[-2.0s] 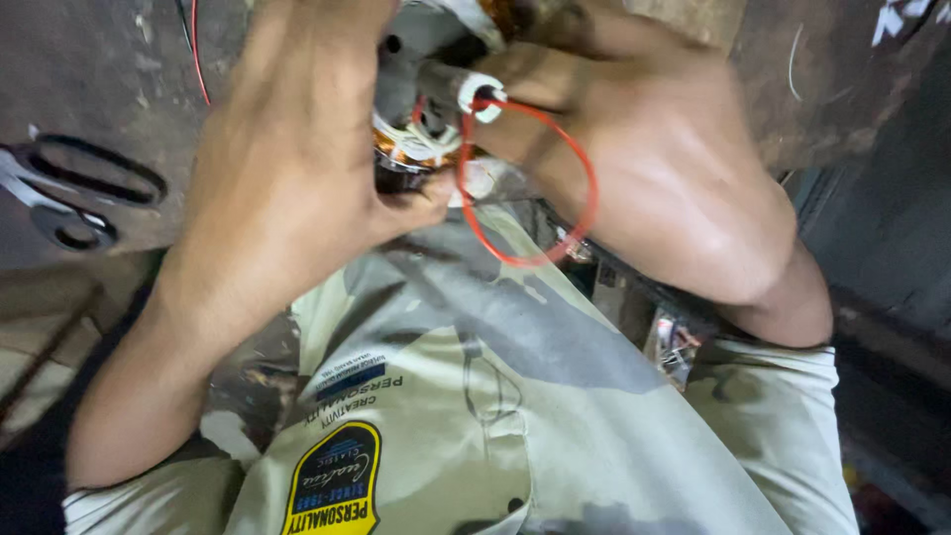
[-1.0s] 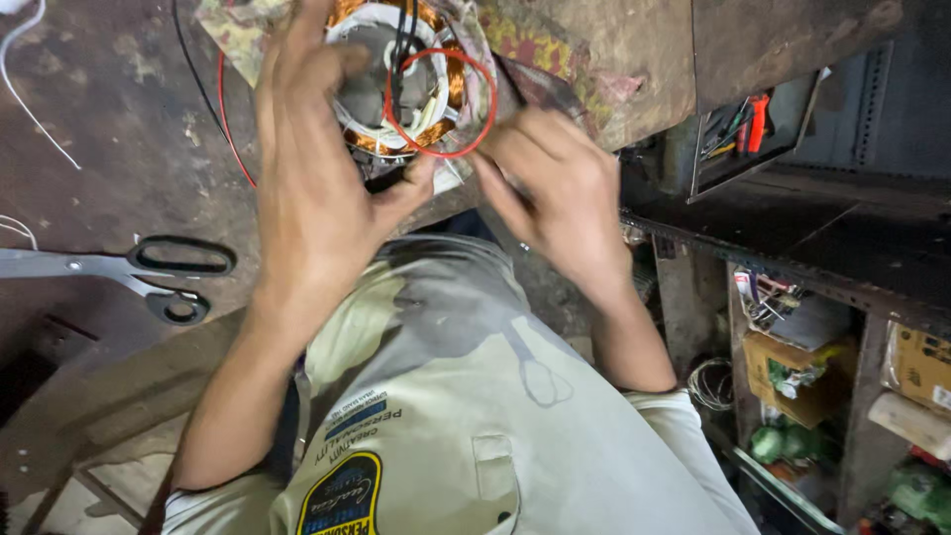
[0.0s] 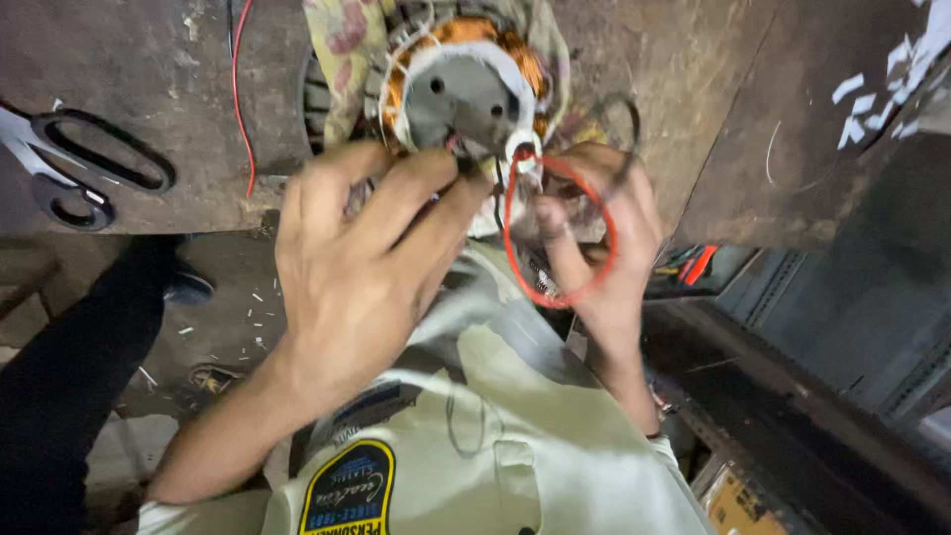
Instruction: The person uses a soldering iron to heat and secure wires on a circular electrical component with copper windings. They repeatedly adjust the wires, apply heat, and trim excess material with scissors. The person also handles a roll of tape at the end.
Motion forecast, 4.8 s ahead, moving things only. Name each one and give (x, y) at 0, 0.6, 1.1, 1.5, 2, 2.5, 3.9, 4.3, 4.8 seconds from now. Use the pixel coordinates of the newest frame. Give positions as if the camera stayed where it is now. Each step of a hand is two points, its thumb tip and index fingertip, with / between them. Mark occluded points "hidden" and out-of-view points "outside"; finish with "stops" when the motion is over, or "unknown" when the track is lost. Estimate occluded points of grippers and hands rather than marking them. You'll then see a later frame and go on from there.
circular stator with copper windings and lead wires: (461, 107) (462, 106) (456, 94) (447, 83) (436, 69) (446, 86) (466, 98) stops
white binding string: (528, 271) (567, 213) (557, 125) (527, 106) (498, 224) (497, 282) (507, 250) (490, 265) (498, 269)
left hand: (460, 222)/(475, 180) (444, 209)/(457, 169) (444, 196)/(450, 144) (458, 195)/(444, 140) (439, 204)/(429, 123) (436, 204)/(456, 131) (464, 216)/(473, 163) stops
right hand: (552, 204)/(565, 175) (596, 223)/(595, 211) (551, 155)/(574, 117) (508, 183)/(579, 126) (461, 249)/(544, 161) (491, 294)/(531, 244) (490, 260)/(508, 239) (474, 256)/(510, 231) (497, 295)/(501, 290)

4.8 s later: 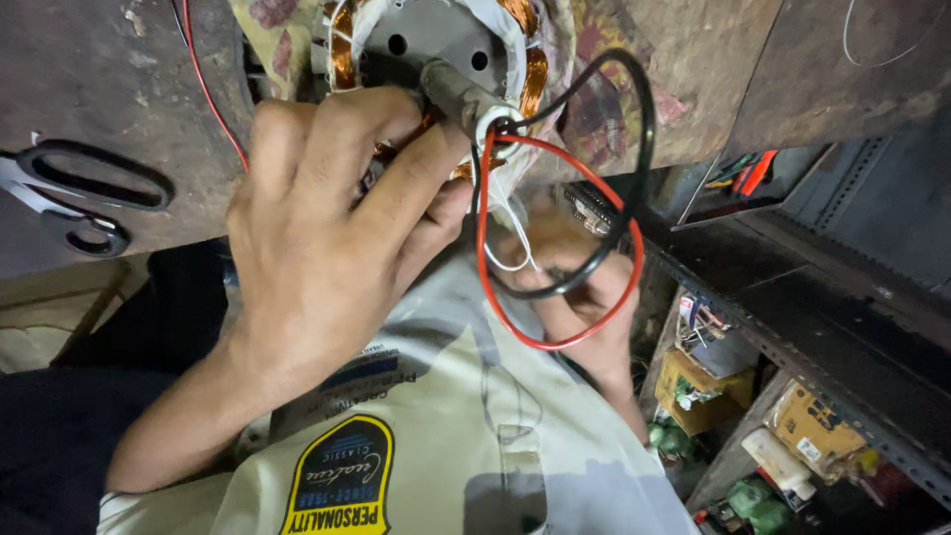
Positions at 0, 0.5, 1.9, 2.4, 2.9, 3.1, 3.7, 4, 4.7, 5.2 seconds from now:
circular stator with copper windings and lead wires: (437, 62) (432, 66) (424, 67) (428, 72) (432, 103) (439, 90) (447, 82) (437, 91) (438, 95) (445, 99)
white binding string: (514, 238) (539, 239) (505, 171) (503, 185) (501, 198) (494, 202) hidden hidden (567, 174) (545, 179)
left hand: (460, 195)/(457, 138) (464, 194)/(463, 141) (455, 207)/(453, 156) (461, 206)/(443, 156) (446, 226)/(451, 189) (443, 226)/(452, 194) (459, 223)/(452, 198) (434, 222)/(447, 187) (480, 207)/(467, 187) (470, 220)/(465, 183)
right hand: (517, 267)/(520, 261) (572, 275)/(566, 251) (559, 162)/(572, 151) (498, 177)/(488, 132) (567, 188)/(558, 185) (539, 208)/(530, 176) (499, 204)/(529, 217) (497, 193)/(515, 198) (518, 197)/(541, 179) (506, 190)/(525, 175)

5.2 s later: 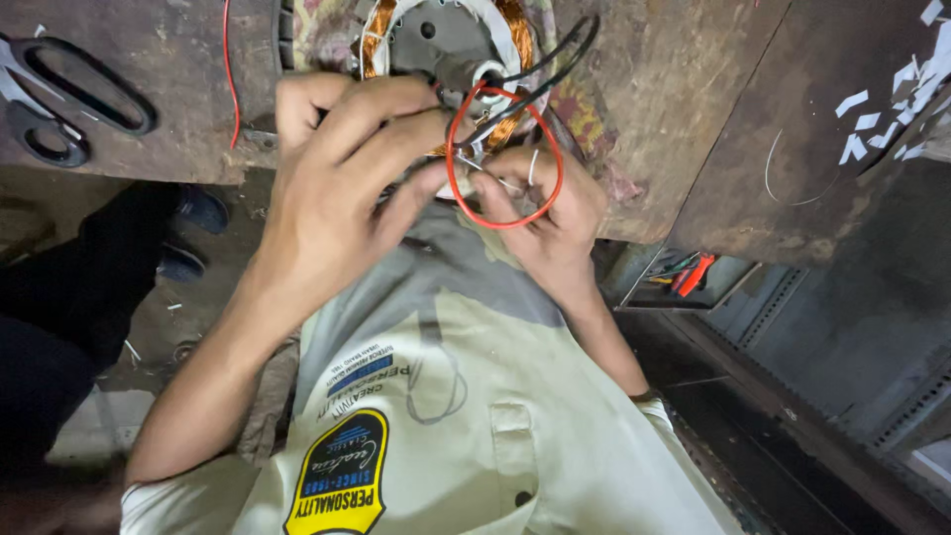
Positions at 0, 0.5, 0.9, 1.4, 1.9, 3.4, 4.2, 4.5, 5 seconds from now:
circular stator with copper windings and lead wires: (446, 56) (441, 60) (437, 56) (422, 51) (422, 51) (427, 33) (408, 17) (400, 16) (413, 32)
white binding string: (513, 175) (520, 161) (488, 135) (478, 128) (575, 196) (697, 249) (631, 129) (478, 158) (478, 171)
left hand: (440, 179)/(445, 129) (436, 178)/(426, 124) (401, 156)/(412, 116) (419, 162)/(423, 115) (411, 163)/(412, 130) (424, 168)/(399, 83) (391, 95)/(361, 37) (386, 95)/(372, 35) (421, 171)/(410, 99)
right hand: (477, 179)/(496, 166) (489, 155)/(526, 112) (508, 166)/(463, 127) (475, 160)/(461, 125) (679, 274)/(642, 261) (917, 164)/(937, 158) (553, 147)/(543, 89) (501, 129)/(497, 68) (507, 124)/(509, 85)

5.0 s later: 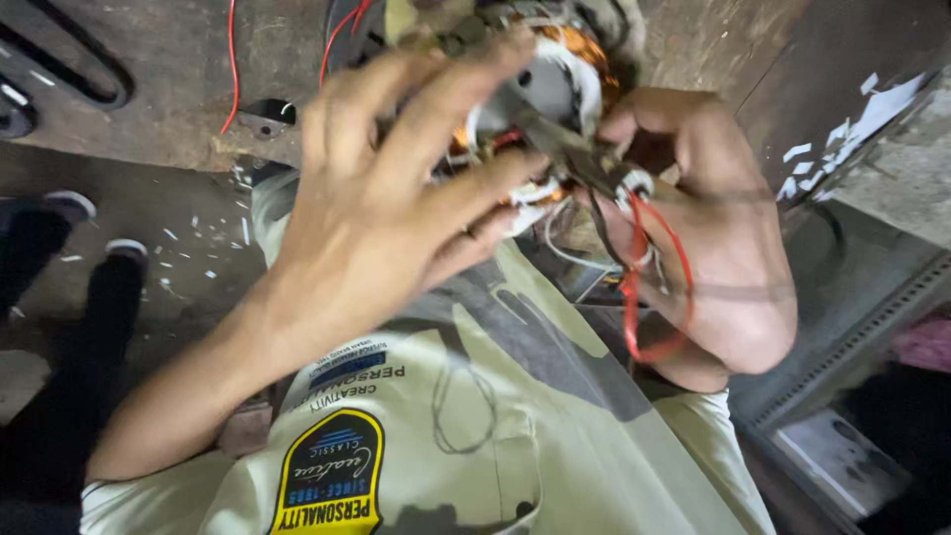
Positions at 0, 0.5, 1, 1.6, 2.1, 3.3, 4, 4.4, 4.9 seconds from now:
circular stator with copper windings and lead wires: (520, 101) (532, 124) (527, 131) (520, 117) (510, 115) (534, 123) (537, 123) (533, 127) (529, 130)
white binding string: (565, 250) (596, 220) (574, 196) (556, 218) (516, 211) (580, 299) (564, 185) (569, 193) (534, 212)
left hand: (495, 231)/(513, 174) (480, 231)/(532, 182) (487, 219)/(526, 181) (499, 207)/(524, 167) (474, 205)/(504, 152) (487, 221)/(523, 205) (498, 220)/(525, 205) (514, 226)/(537, 202) (502, 220)/(520, 205)
right hand: (598, 207)/(616, 181) (568, 224)/(595, 215) (539, 242)/(567, 233) (531, 228)/(559, 224) (523, 240)/(547, 240) (574, 358)/(557, 344) (537, 207)/(556, 172) (538, 204)/(553, 183) (534, 234)/(534, 225)

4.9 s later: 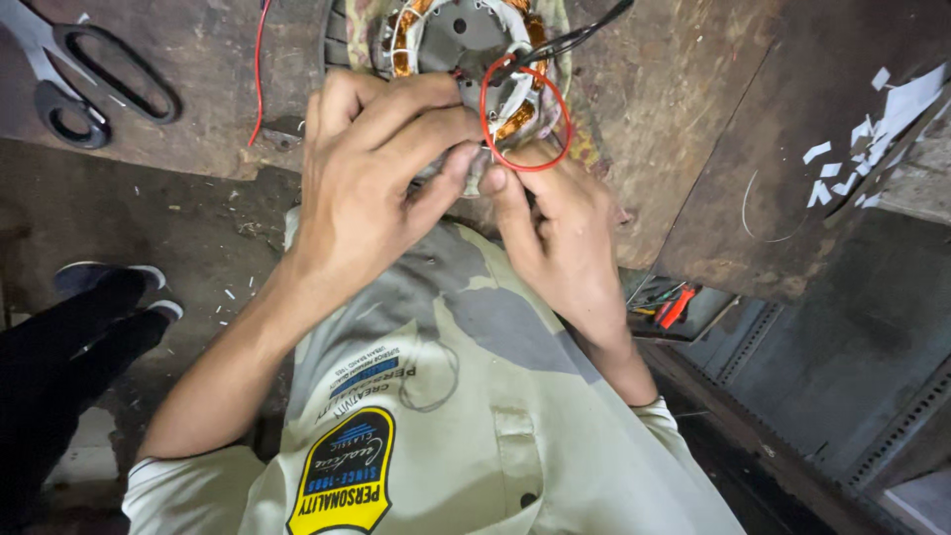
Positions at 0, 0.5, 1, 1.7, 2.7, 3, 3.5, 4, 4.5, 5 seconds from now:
white binding string: (495, 155) (487, 146) (537, 138) (523, 129) (632, 202) (643, 168) (727, 122) (630, 20) (650, 74) (622, 45)
left hand: (460, 155)/(468, 130) (455, 147)/(466, 126) (456, 164)/(473, 114) (450, 161)/(459, 140) (464, 155)/(465, 134) (456, 165)/(462, 147) (479, 172)/(457, 108) (461, 146)/(466, 100) (446, 136)/(461, 107) (448, 132)/(461, 87)
right hand: (497, 176)/(497, 168) (507, 150)/(536, 163) (499, 160)/(514, 107) (494, 151)/(499, 118) (828, 272)/(837, 264) (931, 195)/outside (647, 73)/(646, 45) (524, 57)/(508, 19) (538, 92)/(548, 45) (508, 114)/(511, 49)

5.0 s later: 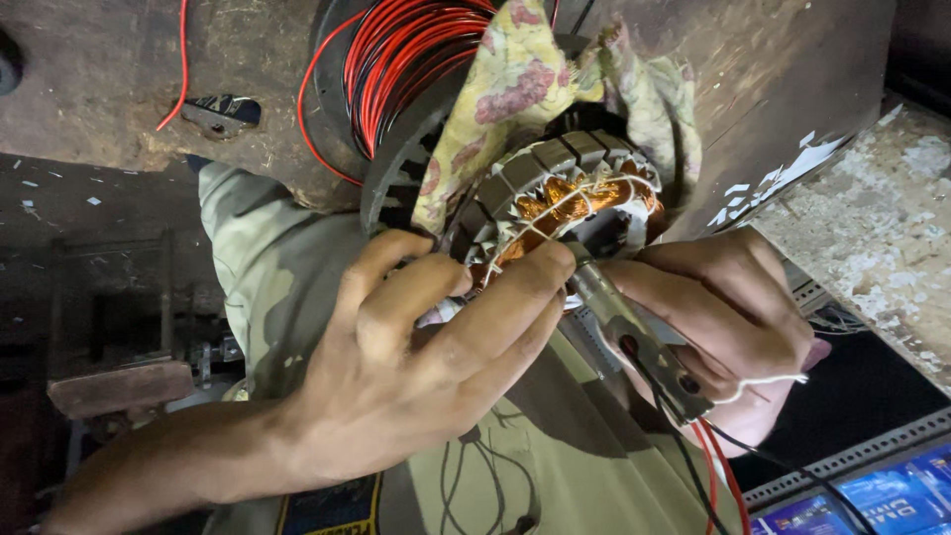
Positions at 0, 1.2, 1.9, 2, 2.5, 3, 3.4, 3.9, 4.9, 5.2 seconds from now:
circular stator with copper windings and lead wires: (562, 215) (570, 191) (562, 224) (562, 219) (569, 273) (590, 321) (585, 292) (587, 298) (585, 304) (579, 292)
white binding string: (755, 385) (774, 409) (755, 357) (745, 341) (581, 314) (557, 334) (471, 255) (536, 290) (550, 334) (561, 341)
left hand: (520, 323)/(552, 286) (503, 263)/(525, 232) (506, 302)/(546, 276) (518, 311)/(551, 299) (528, 341)/(553, 326) (534, 360)/(572, 357) (528, 342)/(556, 361) (517, 357)/(553, 363) (537, 353)/(567, 354) (526, 340)/(552, 345)
right hand: (590, 324)/(616, 256) (622, 314)/(681, 278) (602, 303)/(628, 267) (593, 314)/(621, 258) (584, 305)/(608, 289) (549, 365)/(568, 373) (479, 352)/(483, 357) (543, 316)/(541, 303) (555, 327)/(600, 298) (554, 318)/(588, 314)

